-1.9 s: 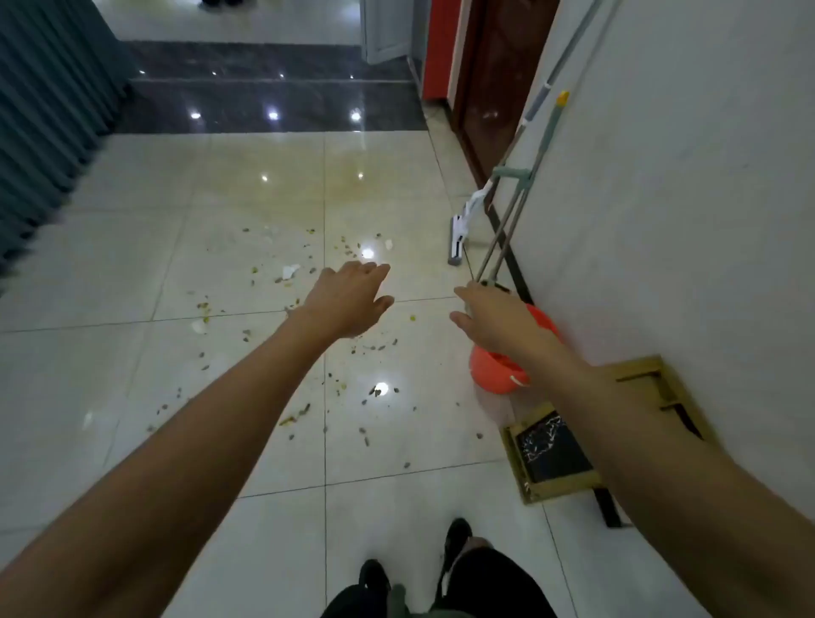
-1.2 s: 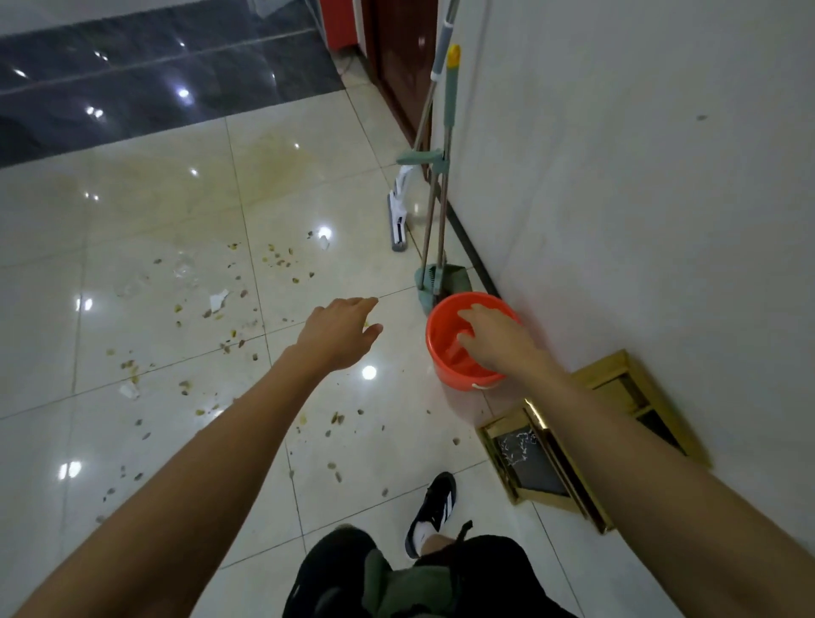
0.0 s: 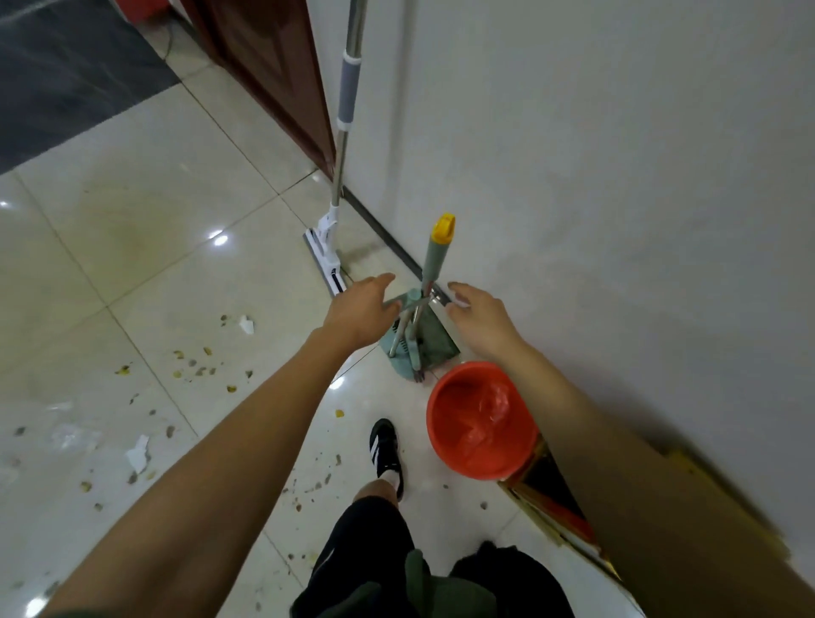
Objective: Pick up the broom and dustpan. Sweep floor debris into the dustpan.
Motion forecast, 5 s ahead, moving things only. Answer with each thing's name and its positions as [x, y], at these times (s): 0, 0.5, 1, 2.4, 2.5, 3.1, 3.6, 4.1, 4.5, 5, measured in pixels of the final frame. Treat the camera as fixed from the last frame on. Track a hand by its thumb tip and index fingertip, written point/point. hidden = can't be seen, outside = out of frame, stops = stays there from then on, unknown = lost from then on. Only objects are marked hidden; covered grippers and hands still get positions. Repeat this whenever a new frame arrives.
green broom with yellow-tipped handle: [424, 296] [424, 309] [413, 359] [449, 432] [453, 446] [428, 600] outside outside [468, 591] outside
green long-handled dustpan: [420, 339] [422, 346] [417, 338] [333, 350] [334, 369] [327, 527] outside [359, 604] [369, 587] [372, 591]
left hand: [398, 300]/[391, 275] [406, 324]/[401, 324] [402, 380]/[396, 378] [448, 559]/[442, 530] outside/[432, 576] outside outside outside outside outside
right hand: [451, 306]/[449, 287] [428, 300]/[414, 288] [403, 349]/[411, 363] [545, 573]/[531, 542] [565, 602]/[546, 570] outside outside outside outside outside

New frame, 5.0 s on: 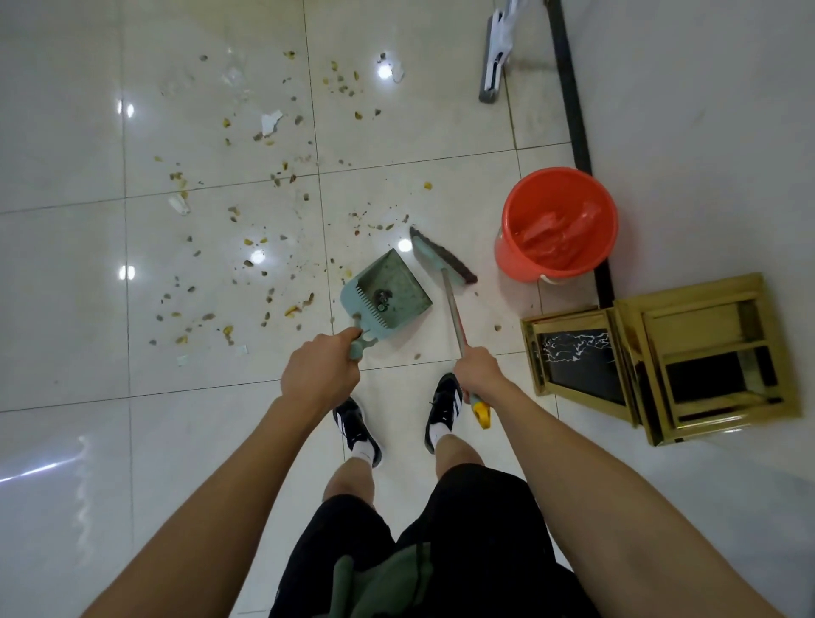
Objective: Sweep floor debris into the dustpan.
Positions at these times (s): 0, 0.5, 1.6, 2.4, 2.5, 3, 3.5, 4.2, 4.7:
green broom with yellow-tipped handle: [453, 308] [461, 342] [416, 359] [353, 356] [367, 366] [390, 430] [294, 369] [177, 336] [173, 361]
green long-handled dustpan: [386, 296] [345, 317] [315, 324] [278, 337] [282, 344] [297, 373] [205, 362] [101, 375] [88, 453]
left hand: [350, 353]/[361, 333] [305, 363]/[321, 345] [272, 369]/[287, 353] [248, 387]/[260, 370] [252, 398]/[264, 376] [266, 427]/[279, 392] [172, 420]/[188, 387] [94, 441]/[105, 408] [117, 512]/[124, 489]
right hand: [465, 368]/[462, 364] [463, 407]/[461, 398] [415, 426]/[403, 413] [376, 412]/[361, 407] [387, 423]/[371, 421] [398, 486]/[387, 491] [314, 410]/[303, 403] [207, 365]/[209, 367] [250, 362]/[250, 360]

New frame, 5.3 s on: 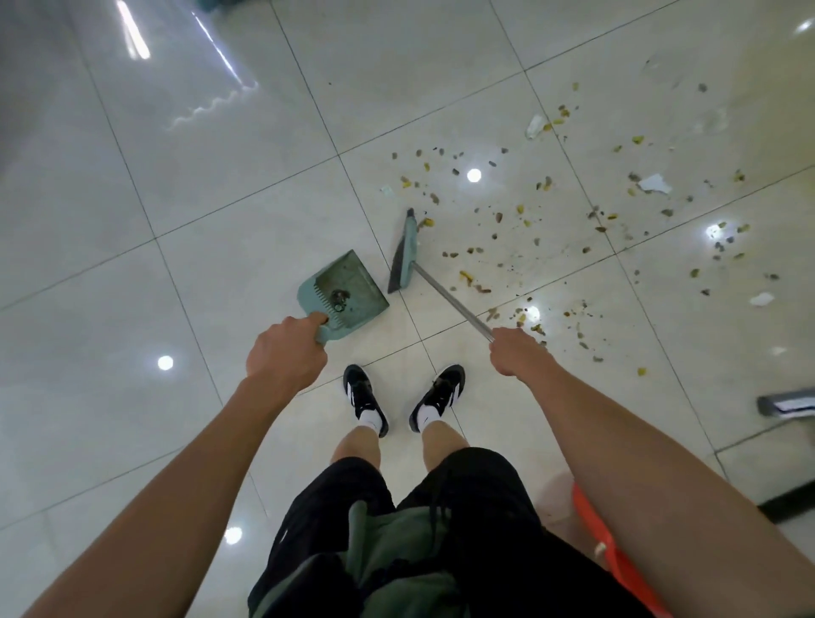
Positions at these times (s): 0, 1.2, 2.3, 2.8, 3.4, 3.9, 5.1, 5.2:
green broom with yellow-tipped handle: [443, 293] [480, 251] [383, 146] [474, 215] [519, 228] [440, 103] [520, 184] [528, 192]
green long-handled dustpan: [343, 296] [376, 227] [285, 120] [364, 171] [419, 165] [352, 62] [430, 96] [446, 110]
scattered shells and paper scraps: [554, 223] [578, 214] [543, 171] [582, 212] [597, 212] [580, 178] [595, 209] [598, 214]
left hand: [310, 340]/[322, 327] [328, 257]/[340, 252] [244, 158]/[259, 157] [318, 198]/[334, 196] [364, 178]/[381, 172] [301, 82]/[320, 81] [384, 98]/[399, 102] [399, 107]/[414, 110]
right hand: [501, 347]/[500, 342] [524, 326]/[523, 332] [424, 198]/[424, 191] [509, 283]/[507, 276] [546, 310]/[544, 304] [465, 166]/[465, 172] [523, 250]/[522, 254] [529, 258]/[527, 261]

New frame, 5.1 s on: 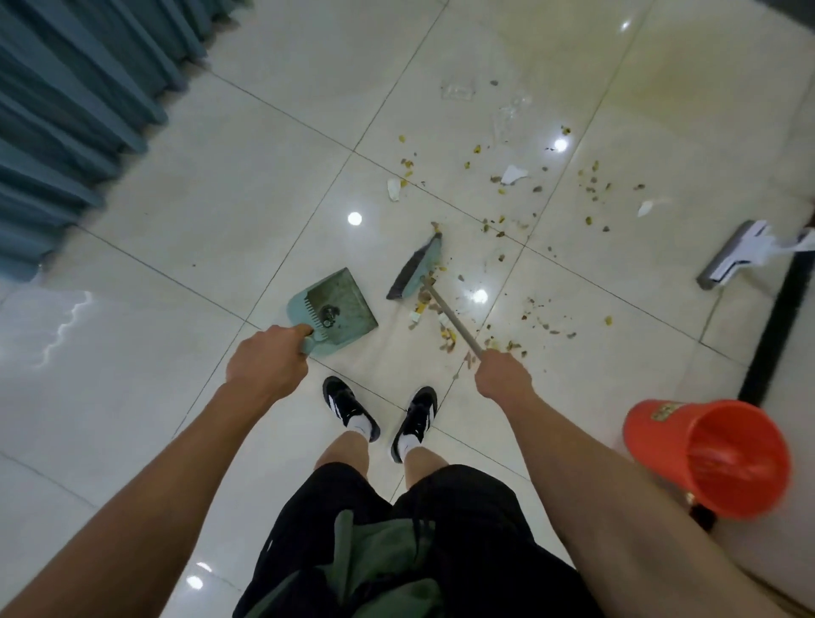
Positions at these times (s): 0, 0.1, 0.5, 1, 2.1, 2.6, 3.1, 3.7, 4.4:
green broom with yellow-tipped handle: [446, 310] [458, 313] [479, 311] [377, 205] [362, 65] [387, 111] [399, 165] [394, 104] outside
green long-handled dustpan: [332, 312] [355, 316] [378, 301] [267, 214] [285, 34] [306, 43] [316, 69] [299, 23] outside
scattered shells and paper scraps: [497, 248] [509, 253] [523, 254] [462, 198] [464, 91] [466, 119] [451, 147] [447, 111] [489, 40]
left hand: [296, 347]/[308, 333] [315, 347]/[327, 333] [329, 327]/[340, 320] [226, 246]/[239, 239] [243, 47]/[256, 49] [271, 37]/[281, 44] [285, 55]/[298, 65] [261, 12]/[279, 25] outside
right hand: [490, 367]/[488, 364] [500, 372]/[497, 368] [512, 366]/[512, 363] [422, 267]/[423, 268] [381, 112]/[383, 117] [397, 170]/[399, 174] [395, 222]/[399, 227] [385, 172]/[391, 176] [436, 11]/[438, 17]

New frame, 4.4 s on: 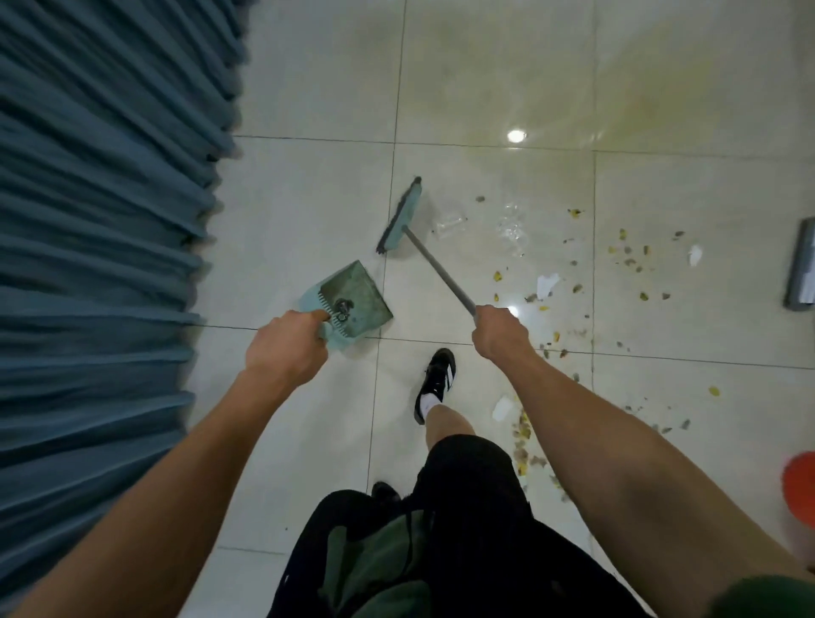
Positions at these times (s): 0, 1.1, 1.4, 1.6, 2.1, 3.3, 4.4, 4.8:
green broom with yellow-tipped handle: [437, 268] [530, 337] [522, 324] [517, 296] [553, 212] [580, 284] [551, 349] [575, 378]
green long-handled dustpan: [348, 305] [445, 269] [439, 275] [427, 260] [469, 182] [521, 167] [507, 234] [521, 290]
scattered shells and paper scraps: [567, 350] [595, 360] [593, 366] [584, 357] [636, 302] [620, 322] [599, 378] [615, 419]
left hand: [316, 336]/[325, 328] [408, 261]/[420, 262] [404, 259]/[414, 263] [393, 245]/[404, 250] [432, 172]/[440, 178] [487, 140]/[495, 145] [488, 203]/[492, 212] [503, 255]/[506, 266]
right hand: [486, 330]/[484, 321] [536, 422]/[538, 413] [520, 412]/[521, 407] [516, 383]/[518, 375] [559, 288]/[557, 284] [549, 343]/[552, 348] [529, 432]/[526, 427] [545, 472]/[545, 463]

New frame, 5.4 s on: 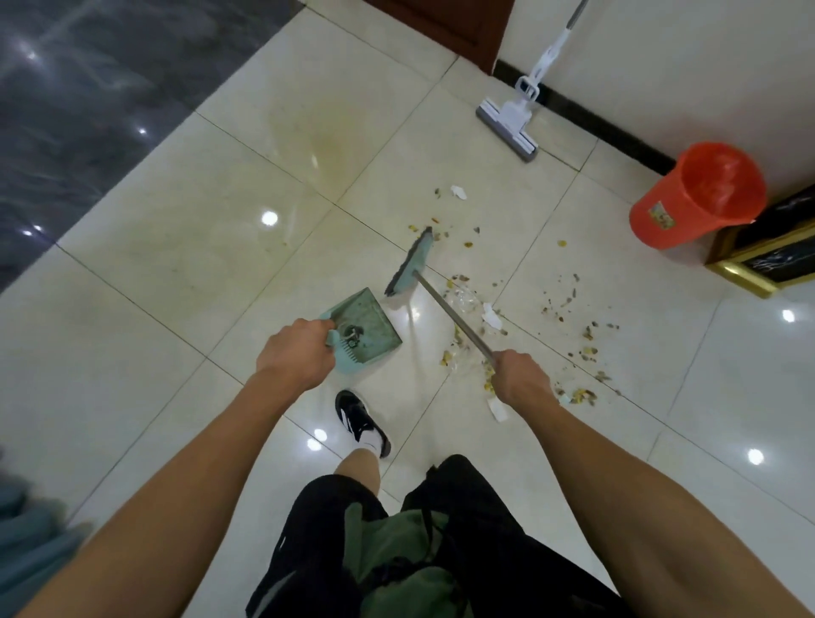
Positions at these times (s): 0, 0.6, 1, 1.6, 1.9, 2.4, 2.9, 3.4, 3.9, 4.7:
green broom with yellow-tipped handle: [448, 310] [412, 223] [424, 172] [452, 198] [460, 235] [451, 228] [453, 157] [467, 111] [490, 175] [472, 277]
green long-handled dustpan: [359, 330] [327, 220] [363, 159] [383, 162] [383, 174] [374, 177] [385, 126] [419, 84] [436, 111] [408, 198]
scattered shells and paper scraps: [509, 338] [489, 272] [508, 228] [515, 242] [508, 263] [496, 269] [516, 236] [551, 200] [541, 234] [516, 295]
left hand: [325, 344]/[332, 336] [289, 231]/[295, 233] [335, 166]/[339, 165] [356, 158]/[364, 160] [355, 170]/[362, 172] [340, 166]/[347, 172] [352, 118]/[358, 125] [391, 79]/[395, 86] [409, 100]/[411, 105] [379, 177]/[384, 186]
right hand: [505, 374]/[496, 366] [452, 274]/[447, 275] [454, 215]/[454, 216] [480, 246]/[478, 247] [475, 284]/[475, 285] [460, 291]/[461, 291] [465, 213]/[462, 209] [476, 158]/[473, 158] [488, 222]/[487, 227] [457, 345]/[460, 343]

